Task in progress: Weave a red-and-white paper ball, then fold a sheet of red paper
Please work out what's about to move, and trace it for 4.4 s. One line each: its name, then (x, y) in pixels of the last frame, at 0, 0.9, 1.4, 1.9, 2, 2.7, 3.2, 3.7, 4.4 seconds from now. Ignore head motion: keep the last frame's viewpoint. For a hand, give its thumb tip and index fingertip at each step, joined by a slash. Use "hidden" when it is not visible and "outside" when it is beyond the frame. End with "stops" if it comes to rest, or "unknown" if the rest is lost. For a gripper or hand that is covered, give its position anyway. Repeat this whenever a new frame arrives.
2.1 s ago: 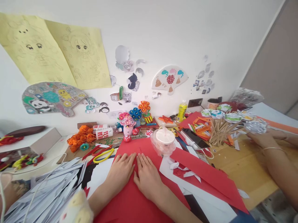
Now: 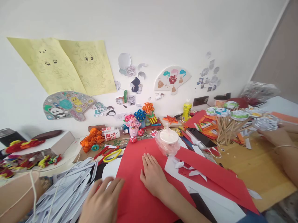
red paper sheet: (139, 192) (142, 186) stops
right hand: (142, 170)/(143, 157) (141, 170)/(142, 157) (141, 169)/(142, 157) (141, 170)/(143, 157) (141, 170)/(143, 157) (141, 170)/(142, 157) (143, 169)/(142, 156) (144, 160)/(141, 150) (142, 160)/(142, 148)

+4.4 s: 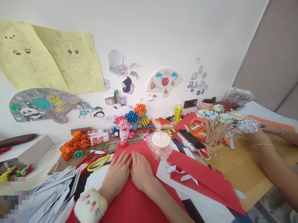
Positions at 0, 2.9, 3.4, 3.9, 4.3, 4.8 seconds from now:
red paper sheet: (130, 195) (129, 203) (129, 201) (127, 201) stops
left hand: (127, 167)/(133, 159) (100, 200)/(112, 198) (125, 171)/(124, 172) (130, 166)/(126, 171) (131, 166)/(129, 172) (134, 168)/(131, 175)
right hand: (133, 167)/(133, 153) (132, 167)/(132, 154) (138, 164)/(134, 150) (133, 156)/(135, 157) (134, 154)/(136, 159) (137, 152)/(136, 152)

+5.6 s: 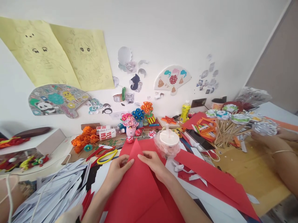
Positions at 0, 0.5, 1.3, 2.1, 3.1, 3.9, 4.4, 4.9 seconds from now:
red paper sheet: (135, 187) (138, 186) (131, 185) (132, 183) (134, 179) (129, 182) (130, 184) (129, 185)
left hand: (137, 160)/(135, 167) (134, 161)/(130, 151) (130, 156)/(128, 159) (134, 160)/(127, 168) (137, 185)/(138, 162) (132, 152)/(129, 150) (133, 145)/(131, 150) (131, 142)/(129, 146)
right hand: (139, 155)/(138, 160) (139, 156)/(151, 161) (135, 163)/(146, 166) (138, 156)/(148, 163) (139, 157)/(148, 164) (135, 163)/(147, 167) (134, 166)/(145, 168) (133, 169)/(145, 170)

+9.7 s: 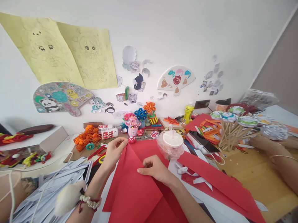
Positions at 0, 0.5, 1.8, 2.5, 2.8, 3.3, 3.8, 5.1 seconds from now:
red paper sheet: (134, 191) (134, 189) (134, 186) (135, 183) stops
left hand: (131, 140)/(129, 144) (132, 140)/(131, 144) (131, 143)/(129, 149) (131, 141)/(129, 145) (128, 139)/(127, 147) (129, 140)/(126, 149) (129, 141)/(128, 144) (136, 149)/(133, 153)
right hand: (136, 174)/(146, 174) (136, 172)/(148, 173) (136, 169)/(146, 172) (137, 169)/(147, 172) (137, 168)/(146, 172) (137, 169)/(146, 172) (136, 170)/(145, 173) (138, 164)/(146, 169)

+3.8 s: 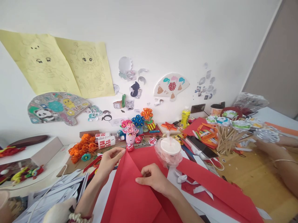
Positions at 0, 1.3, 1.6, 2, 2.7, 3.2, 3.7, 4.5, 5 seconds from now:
red paper sheet: (133, 198) (133, 197) (133, 196) (134, 195) (133, 196) (136, 199) (138, 197) (139, 200) (137, 200)
left hand: (127, 151)/(126, 153) (134, 159)/(131, 163) (134, 160)/(130, 165) (134, 154)/(132, 160) (132, 152)/(129, 159) (129, 151)/(128, 157) (127, 148)/(128, 149) (128, 151)/(127, 157) (132, 154)/(130, 162)
right hand: (135, 181)/(144, 184) (136, 175)/(144, 180) (138, 168)/(144, 180) (137, 172)/(143, 178) (135, 177)/(143, 182) (136, 177)/(144, 182) (137, 174)/(144, 180) (136, 179)/(144, 184) (138, 173)/(146, 180)

